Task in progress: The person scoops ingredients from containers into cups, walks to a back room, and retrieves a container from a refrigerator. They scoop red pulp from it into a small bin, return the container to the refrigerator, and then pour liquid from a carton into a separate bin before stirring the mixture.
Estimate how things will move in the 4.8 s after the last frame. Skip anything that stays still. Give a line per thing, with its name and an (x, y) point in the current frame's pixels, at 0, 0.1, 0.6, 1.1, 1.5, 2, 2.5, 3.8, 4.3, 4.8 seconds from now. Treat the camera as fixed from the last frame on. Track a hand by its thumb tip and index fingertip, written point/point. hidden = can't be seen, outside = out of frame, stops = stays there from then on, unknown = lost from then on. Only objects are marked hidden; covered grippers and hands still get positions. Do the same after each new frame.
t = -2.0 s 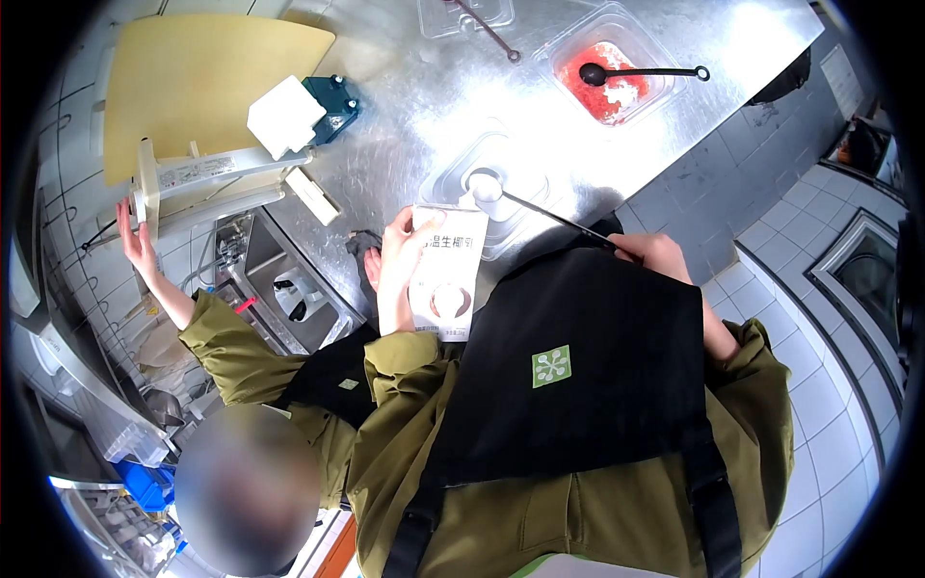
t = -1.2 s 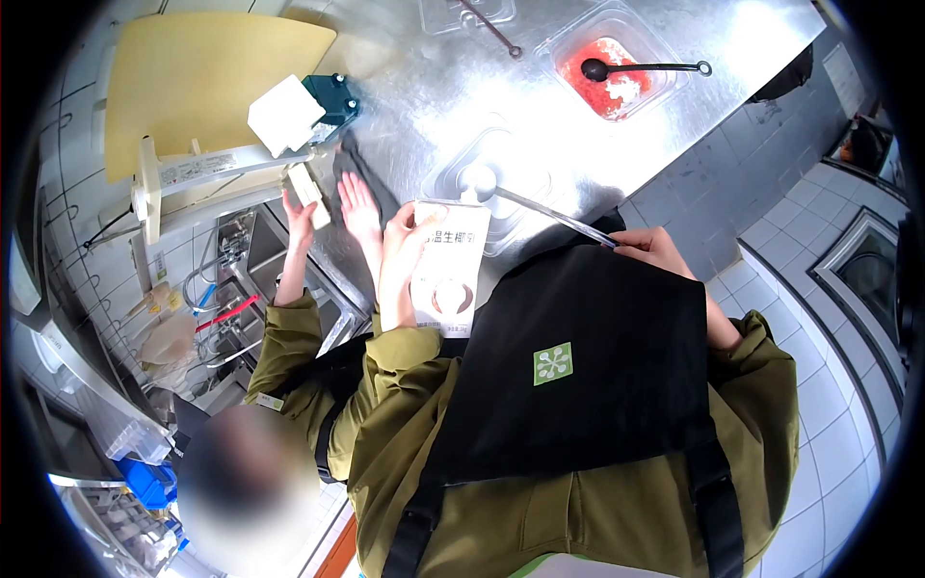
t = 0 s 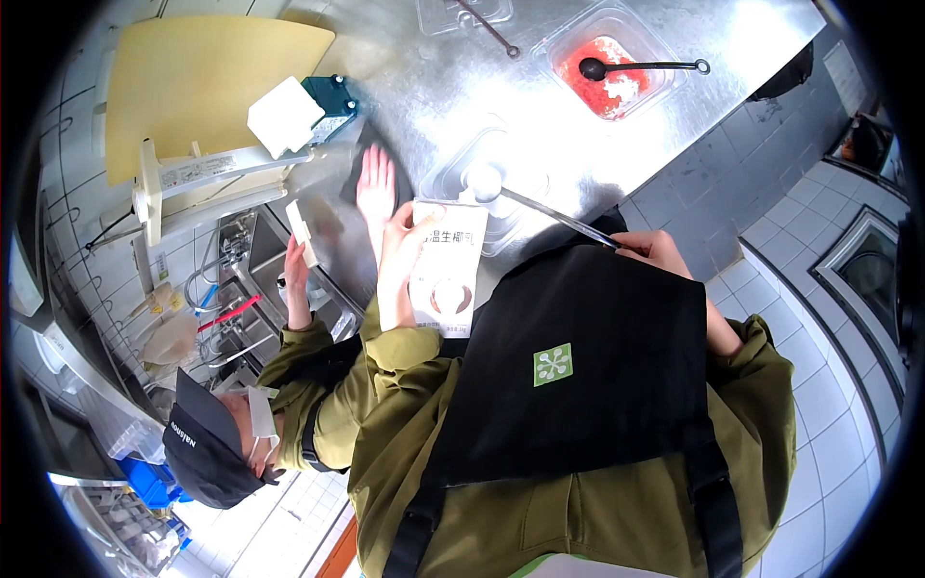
white coconut milk carton: (445, 267) (445, 268) (446, 269) (447, 270) (448, 270) (450, 270) (457, 272) (469, 308) (468, 297) (465, 296)
left hand: (441, 212)/(437, 210) (441, 212)/(437, 210) (439, 215)/(434, 212) (440, 214)/(435, 212) (438, 215)/(434, 213) (438, 215)/(432, 214) (445, 222)/(435, 219) (446, 275)/(433, 265) (451, 250)/(443, 259) (452, 247)/(442, 257)
right hand: (619, 250)/(611, 253) (620, 252)/(613, 252) (623, 244)/(617, 245) (621, 248)/(609, 247) (620, 249)/(611, 250) (624, 245)/(615, 246) (632, 237)/(627, 235) (629, 217)/(616, 216) (626, 231)/(617, 229) (625, 234)/(617, 231)

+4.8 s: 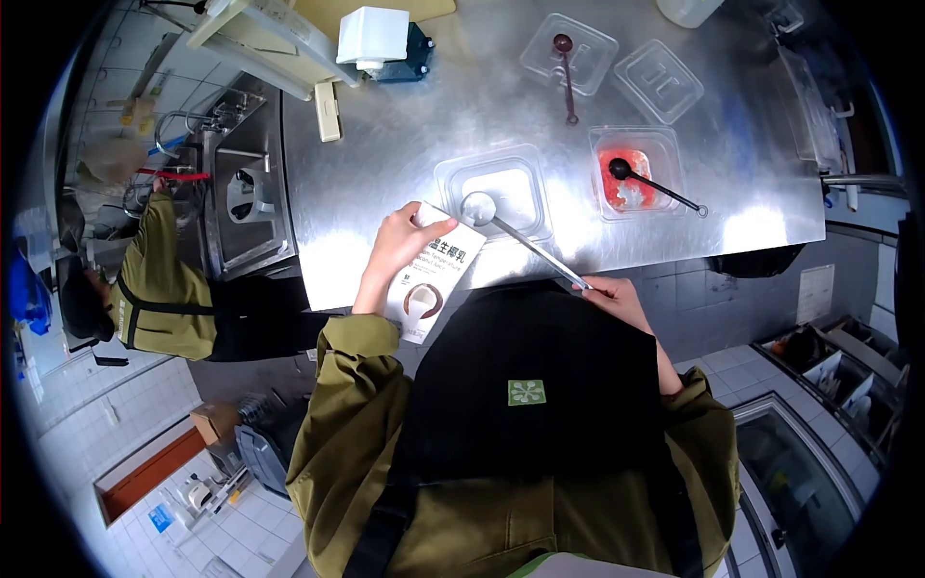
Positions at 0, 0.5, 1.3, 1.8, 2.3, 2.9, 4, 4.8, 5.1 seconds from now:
white coconut milk carton: (432, 270) (429, 268) (430, 263) (430, 263) (430, 260) (368, 281) (314, 335) (413, 346) (493, 399)
long metal ladle: (526, 243) (526, 243) (528, 242) (522, 245) (524, 245) (523, 232) (539, 220) stops
small white carton cap: hidden hidden hidden hidden hidden hidden (402, 268) (494, 343) (551, 388)
left hand: (452, 223)/(431, 229) (453, 222)/(431, 223) (450, 218)/(431, 221) (452, 217)/(432, 220) (447, 220)/(433, 214) (368, 300)/(354, 261) (314, 353)/(307, 320) (408, 369)/(399, 314) (487, 410)/(482, 356)
right hand: (585, 292)/(578, 288) (582, 296)/(576, 289) (582, 294)/(574, 287) (578, 299)/(569, 294) (578, 301)/(571, 292) (565, 281)/(563, 269) (400, 266)/(397, 265) (456, 347)/(465, 348) (583, 373)/(565, 370)

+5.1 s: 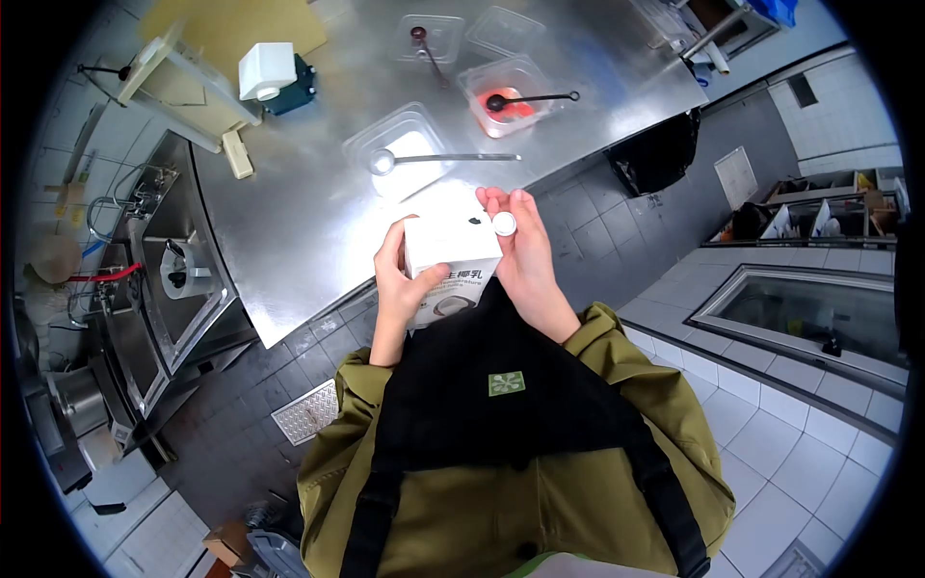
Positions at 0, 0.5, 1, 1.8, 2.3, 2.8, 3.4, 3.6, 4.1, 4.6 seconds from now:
white coconut milk carton: (452, 256) (557, 298) (598, 316) (616, 314) (607, 301) (573, 333) (669, 299) (690, 283) (663, 166) (677, 149)
small white carton cap: (503, 224) (625, 235) (646, 298) (658, 298) (639, 286) (620, 274) (653, 205) (659, 189) (670, 160) (678, 147)
steel refrigerator door: hidden (672, 204) (672, 204) (672, 204) (672, 204) (672, 204) (672, 204) (672, 204) (672, 204) (660, 132)
left hand: (450, 264)/(423, 218) (561, 306)/(530, 254) (599, 336)/(578, 280) (617, 337)/(603, 276) (619, 328)/(596, 271) (596, 343)/(562, 287) (666, 324)/(663, 270) (689, 308)/(690, 258) (666, 185)/(655, 150) (683, 167)/(669, 132)
right hand: (522, 192)/(504, 196) (620, 240)/(611, 213) (653, 302)/(654, 288) (657, 320)/(658, 294) (619, 274)/(643, 269) (630, 282)/(644, 264) (692, 300)/(704, 282) (702, 294)/(712, 281) (649, 146)/(643, 151) (626, 142)/(614, 135)

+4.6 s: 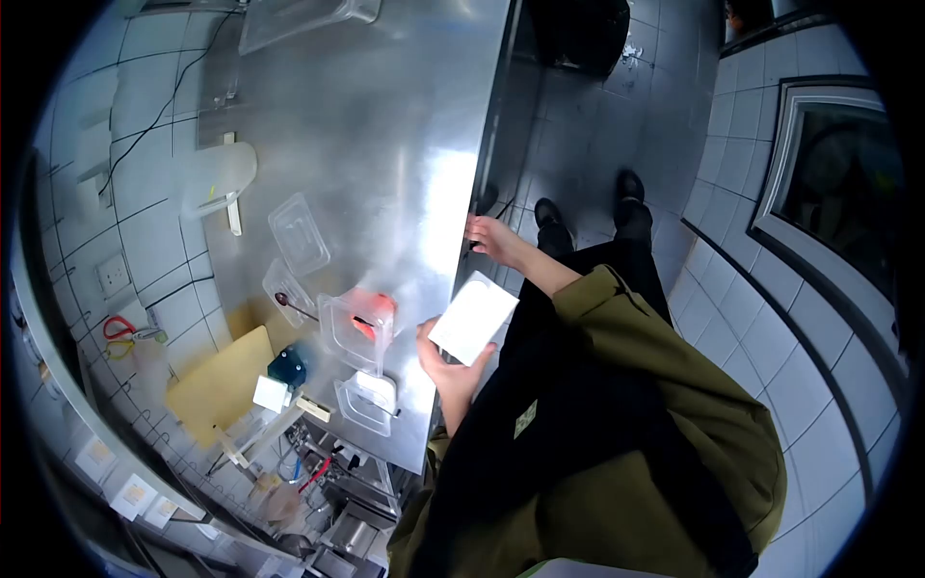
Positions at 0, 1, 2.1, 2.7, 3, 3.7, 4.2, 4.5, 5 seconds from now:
white coconut milk carton: (473, 319) (493, 108) hidden hidden hidden hidden hidden hidden hidden
small white carton cap: (481, 286) (507, 100) hidden hidden hidden hidden hidden hidden hidden
steel refrigerator door: (493, 152) (698, 72) (559, 112) hidden hidden hidden hidden hidden hidden
dark brown measuring spoon: (296, 308) (296, 308) (296, 308) (296, 308) (296, 308) (296, 308) (296, 308) (301, 314) (333, 448)
clear plastic lid: (289, 292) (289, 292) (289, 292) (289, 292) (289, 292) (289, 292) (286, 305) (269, 318) (275, 341)
clear plastic lid: (299, 234) (299, 234) (299, 234) (299, 234) (295, 237) (278, 262) stops
left hand: (495, 342)/(439, 320) (501, 114)/(474, 127) (580, 337)/(581, 340) (450, 419)/(452, 413) (477, 413)/(479, 406) (422, 442)/(425, 435) (284, 378)/(286, 377) (299, 338)/(305, 336) (331, 465)/(334, 457)
right hand: (473, 220)/(458, 219) (758, 40)/(754, 38) (575, 234)/(564, 237) (337, 253)/(340, 253) (301, 242)/(314, 238) (291, 301)/(301, 295) (297, 306)/(300, 303) (280, 318)/(285, 316) (266, 329)/(274, 329)

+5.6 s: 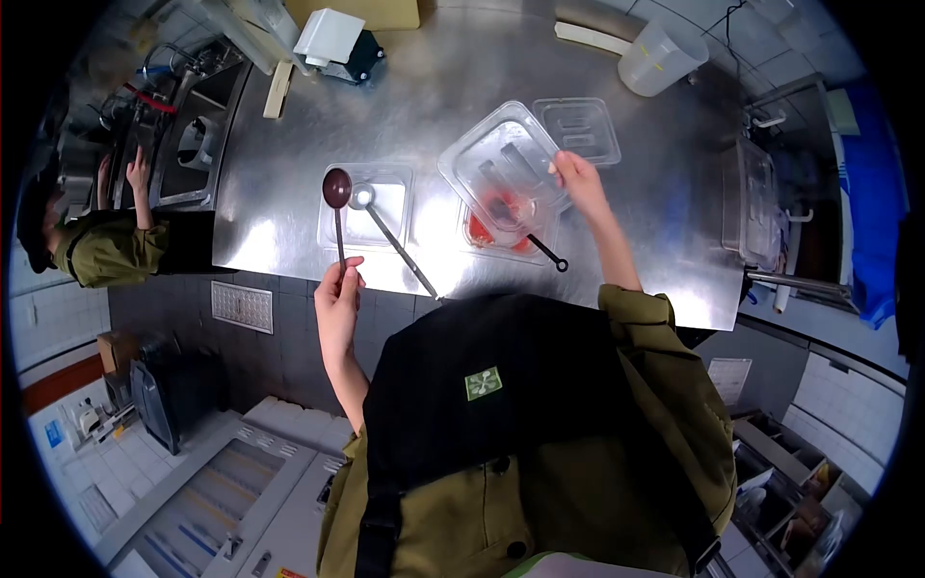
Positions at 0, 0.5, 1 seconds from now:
dark brown measuring spoon: (340, 231) (317, 243) (308, 239)
clear plastic lid: (507, 169) (484, 115) (476, 113)
left hand: (353, 267)/(363, 260) (337, 280)/(346, 272) (329, 273)/(337, 267)
right hand: (558, 154)/(551, 171) (482, 126)/(482, 128) (591, 132)/(612, 132)

